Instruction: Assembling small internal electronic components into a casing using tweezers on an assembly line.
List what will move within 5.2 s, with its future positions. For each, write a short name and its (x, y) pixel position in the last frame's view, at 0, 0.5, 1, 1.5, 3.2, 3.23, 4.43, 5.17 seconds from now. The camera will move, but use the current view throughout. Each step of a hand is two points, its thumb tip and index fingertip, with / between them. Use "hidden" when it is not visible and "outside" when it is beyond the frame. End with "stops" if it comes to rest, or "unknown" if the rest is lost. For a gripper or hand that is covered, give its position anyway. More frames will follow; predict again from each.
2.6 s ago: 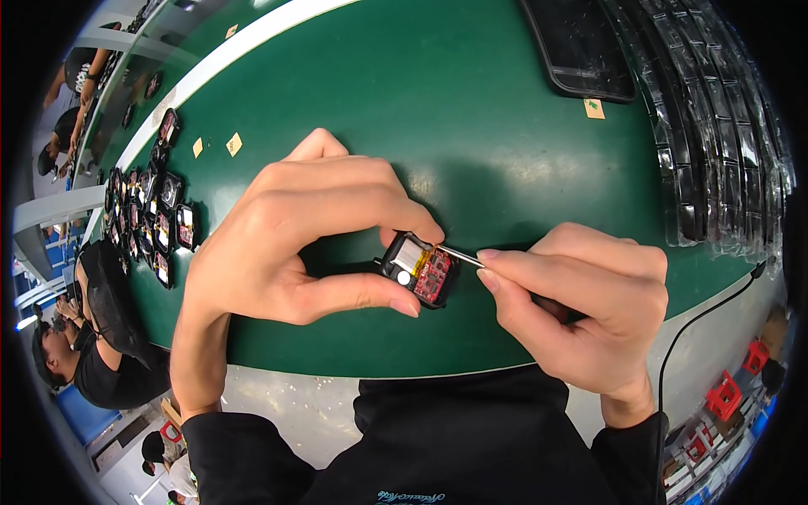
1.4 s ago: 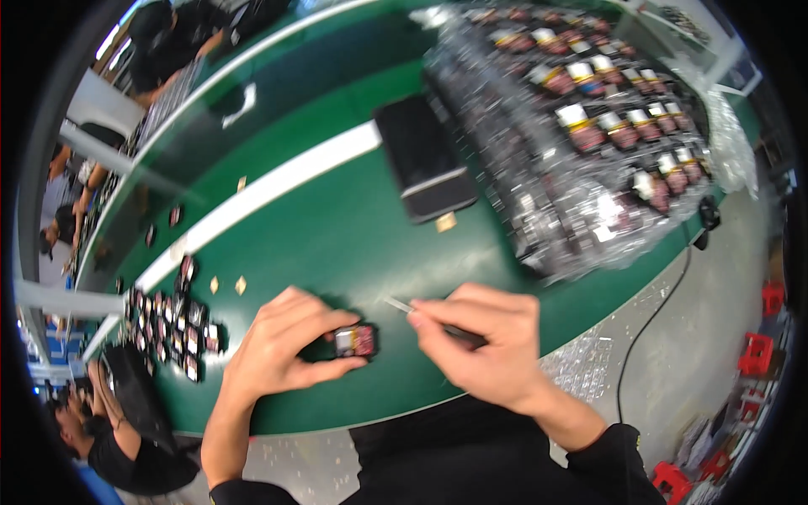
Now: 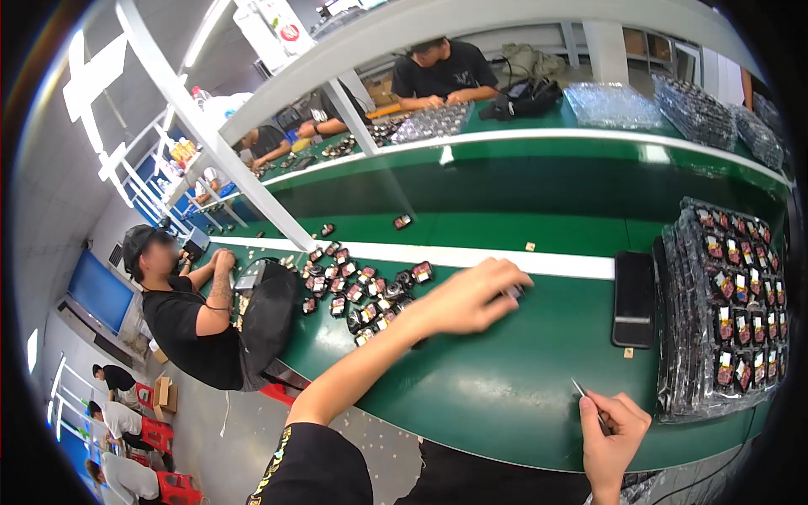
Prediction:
metal tweezers: (588, 400) (579, 409) (578, 407) (559, 409) (554, 410) (553, 410) (580, 406) (583, 405)
black watch casing with red circuit board: (513, 292) (527, 358) (530, 359) (533, 392) (526, 395) (526, 395) (579, 289) (579, 289)
black watch casing with red circuit board: (403, 222) (403, 222) (403, 222) (403, 222) (403, 222) (403, 222) (461, 215) (521, 330)
left hand: (505, 300)/(518, 280) (514, 382)/(540, 324) (510, 386)/(522, 348) (510, 421)/(535, 382) (503, 423)/(525, 389) (503, 422)/(524, 389) (458, 235)/(468, 216) (523, 352)/(538, 320)
right hand: (583, 402)/(587, 394) (574, 403)/(580, 392) (571, 403)/(577, 390) (560, 411)/(561, 399) (556, 413)/(558, 403) (555, 413)/(558, 403) (576, 399)/(580, 392) (576, 403)/(579, 394)

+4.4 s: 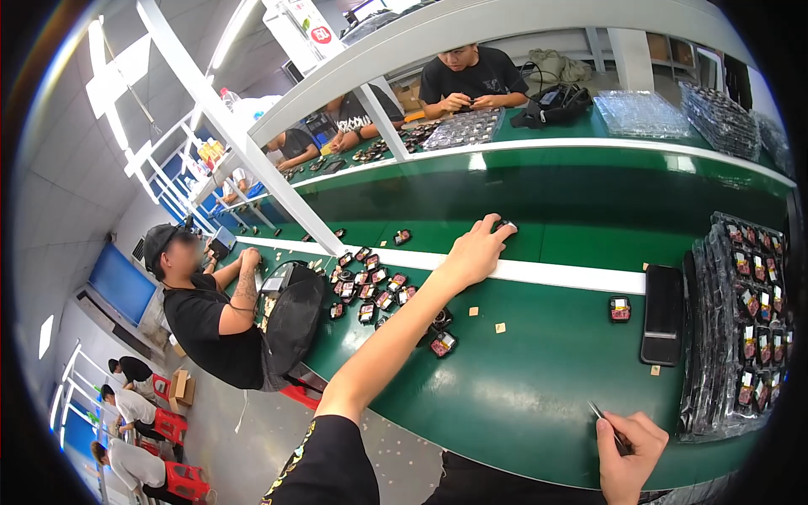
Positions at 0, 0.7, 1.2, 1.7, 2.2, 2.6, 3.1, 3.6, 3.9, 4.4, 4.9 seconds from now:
metal tweezers: (609, 427) (610, 427) (602, 427) (594, 433) (581, 431) (584, 427) (577, 428) (576, 431) (576, 432) (602, 429) (599, 412)
black watch casing with red circuit board: (504, 227) (559, 348) (549, 371) (556, 407) (556, 417) (557, 415) (555, 416) (555, 417) (553, 418) (570, 402) (610, 348)
black watch casing with red circuit board: (401, 236) (401, 236) (401, 236) (401, 236) (401, 236) (401, 236) (401, 236) (401, 236) (401, 236) (401, 236) (460, 235)
left hand: (500, 248)/(510, 229) (557, 370)/(575, 338) (525, 401)/(561, 360) (530, 430)/(561, 394) (526, 444)/(558, 405) (528, 445)/(556, 402) (524, 443)/(551, 403) (526, 444)/(552, 409) (525, 443)/(551, 409) (545, 417)/(580, 384) (468, 246)/(468, 227)
right hand: (605, 420)/(610, 413) (604, 424)/(608, 415) (597, 423)/(603, 410) (590, 431)/(594, 419) (582, 436)/(585, 425) (583, 435)/(590, 421) (580, 435)/(585, 422) (579, 437)/(583, 424) (578, 439)/(582, 426) (597, 429)/(604, 415) (591, 410)/(595, 403)

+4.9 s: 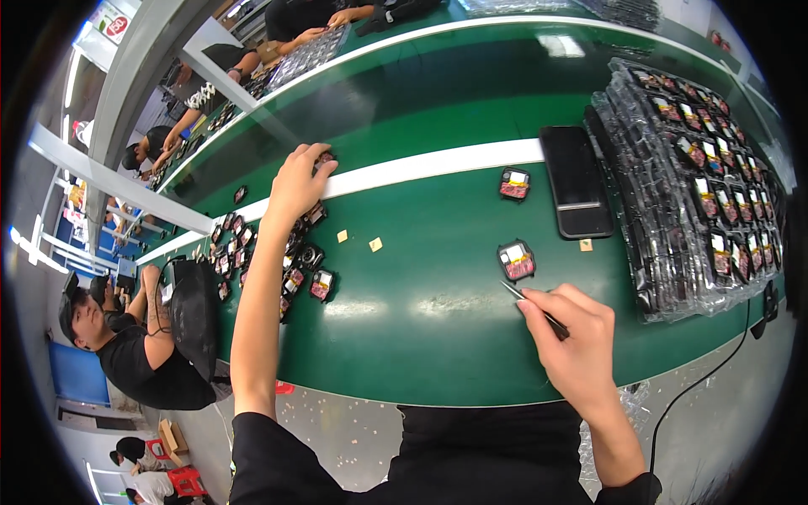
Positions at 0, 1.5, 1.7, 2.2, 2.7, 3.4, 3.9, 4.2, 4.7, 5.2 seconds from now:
metal tweezers: (535, 309) (527, 335) (521, 333) (519, 328) (515, 335) (515, 337) (511, 334) (554, 333) (555, 321) (559, 316)
black watch casing with red circuit board: (324, 160) (484, 331) (485, 333) (484, 327) (476, 332) (476, 333) (471, 331) (488, 333) (474, 231) (474, 231)
black watch casing with red circuit board: (240, 193) (240, 193) (240, 193) (240, 193) (240, 193) (240, 193) (240, 193) (240, 193) (240, 193) (365, 186)
left hand: (331, 167)/(325, 148) (467, 364)/(489, 310) (467, 366)/(485, 311) (473, 367)/(479, 309) (461, 368)/(474, 312) (462, 370)/(474, 315) (461, 358)/(475, 313) (478, 353)/(498, 313) (370, 188)/(373, 156) (379, 200)/(381, 181)
right hand: (524, 309)/(526, 300) (527, 337)/(527, 327) (525, 340)/(526, 327) (524, 335)/(525, 319) (520, 341)/(522, 326) (519, 340)/(515, 327) (518, 341)/(517, 328) (545, 327)/(545, 316) (545, 317)/(547, 308) (554, 315)/(556, 309)

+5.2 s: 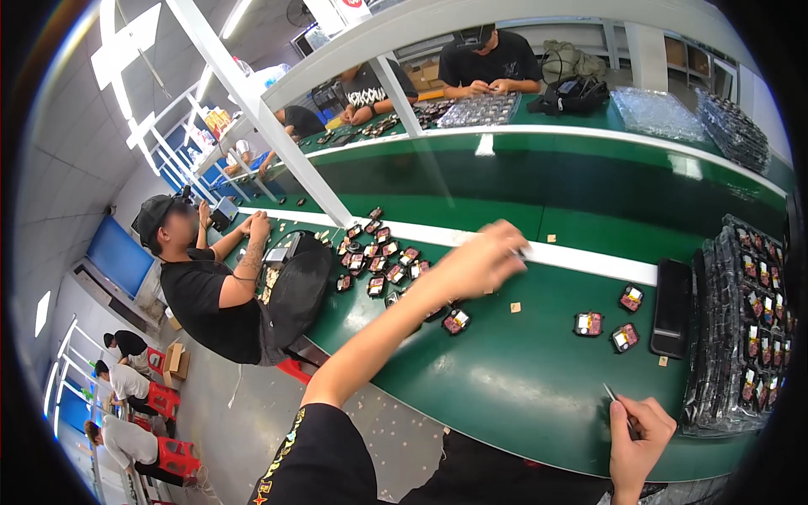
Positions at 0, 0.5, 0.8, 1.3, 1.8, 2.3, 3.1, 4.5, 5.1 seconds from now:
metal tweezers: (620, 408) (617, 406) (611, 412) (591, 415) (588, 408) (586, 409) (583, 414) (599, 412) (610, 418)
black watch casing with red circuit board: (519, 254) (549, 370) (554, 376) (565, 398) (566, 397) (565, 398) (559, 400) (556, 399) (583, 329)
left hand: (517, 267)/(523, 253) (531, 403)/(557, 365) (530, 405)/(558, 368) (538, 431)/(567, 384) (541, 430)/(568, 380) (542, 431)/(567, 381) (532, 432)/(565, 386) (537, 421)/(564, 383) (529, 281)/(538, 251)
right hand: (617, 406)/(620, 401) (612, 402)/(618, 392) (607, 408)/(612, 397) (589, 417)/(593, 409) (589, 416)/(598, 403) (587, 418)/(597, 404) (588, 418)/(588, 405) (598, 414)/(604, 404) (602, 413)/(608, 403)

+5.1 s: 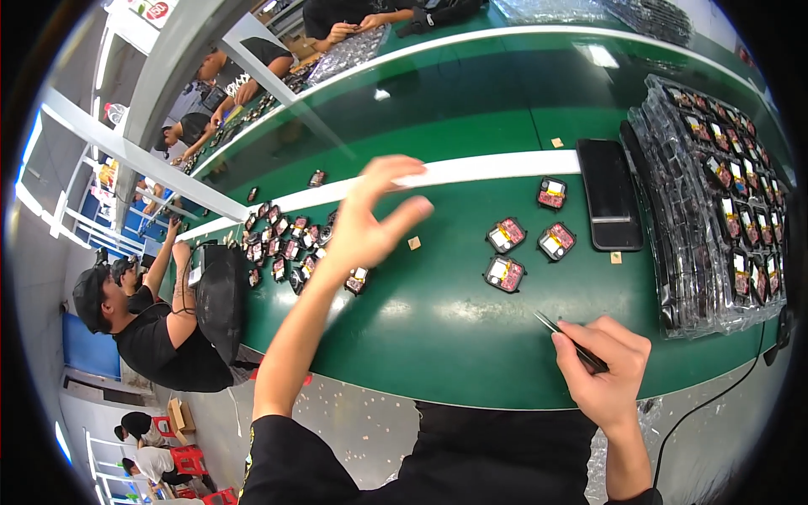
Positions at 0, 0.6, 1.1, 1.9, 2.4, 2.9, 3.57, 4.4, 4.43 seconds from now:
metal tweezers: (568, 341) (576, 333) (571, 335) (555, 351) (542, 346) (533, 338) (535, 349) (554, 343) (555, 343)
black watch casing with red circuit board: (317, 178) (442, 276) (505, 301) (504, 335) (503, 337) (502, 335) (495, 343) stops
left hand: (419, 212)/(418, 176) (433, 284)/(446, 250) (491, 336)/(521, 284) (486, 360)/(506, 313) (483, 372)/(503, 316) (485, 371)/(501, 315) (477, 377)/(495, 324) (481, 367)/(498, 322) (481, 367)/(499, 323)
right hand: (557, 337)/(560, 325) (564, 333)/(567, 318) (564, 333)/(568, 316) (551, 349)/(552, 336) (543, 347)/(540, 337) (540, 346)/(541, 333) (539, 356)/(539, 343) (550, 343)/(551, 331) (551, 342)/(552, 330)

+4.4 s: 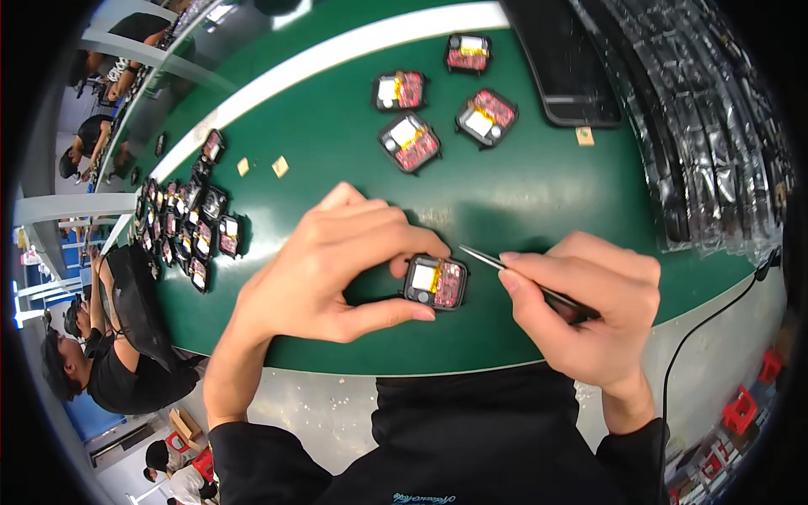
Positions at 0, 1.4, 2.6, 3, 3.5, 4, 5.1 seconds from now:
metal tweezers: (520, 276) (525, 263) (522, 276) (519, 297) (517, 301) (493, 304) (482, 303)
black watch casing with red circuit board: (436, 283) (440, 184) stops
black watch casing with red circuit board: (160, 144) (354, 294) (423, 317) (434, 308) stops
left hand: (420, 317)/(433, 253) (383, 284)/(427, 233) (408, 347)/(432, 259) (414, 339)/(443, 256) (415, 339)/(428, 269) (420, 349)/(430, 269) (412, 350)/(421, 268)
right hand: (514, 274)/(513, 259) (513, 257)/(514, 238) (511, 276)/(513, 255) (510, 297)/(512, 277) (515, 302)/(514, 286) (499, 307)/(498, 299) (493, 309)/(490, 294)

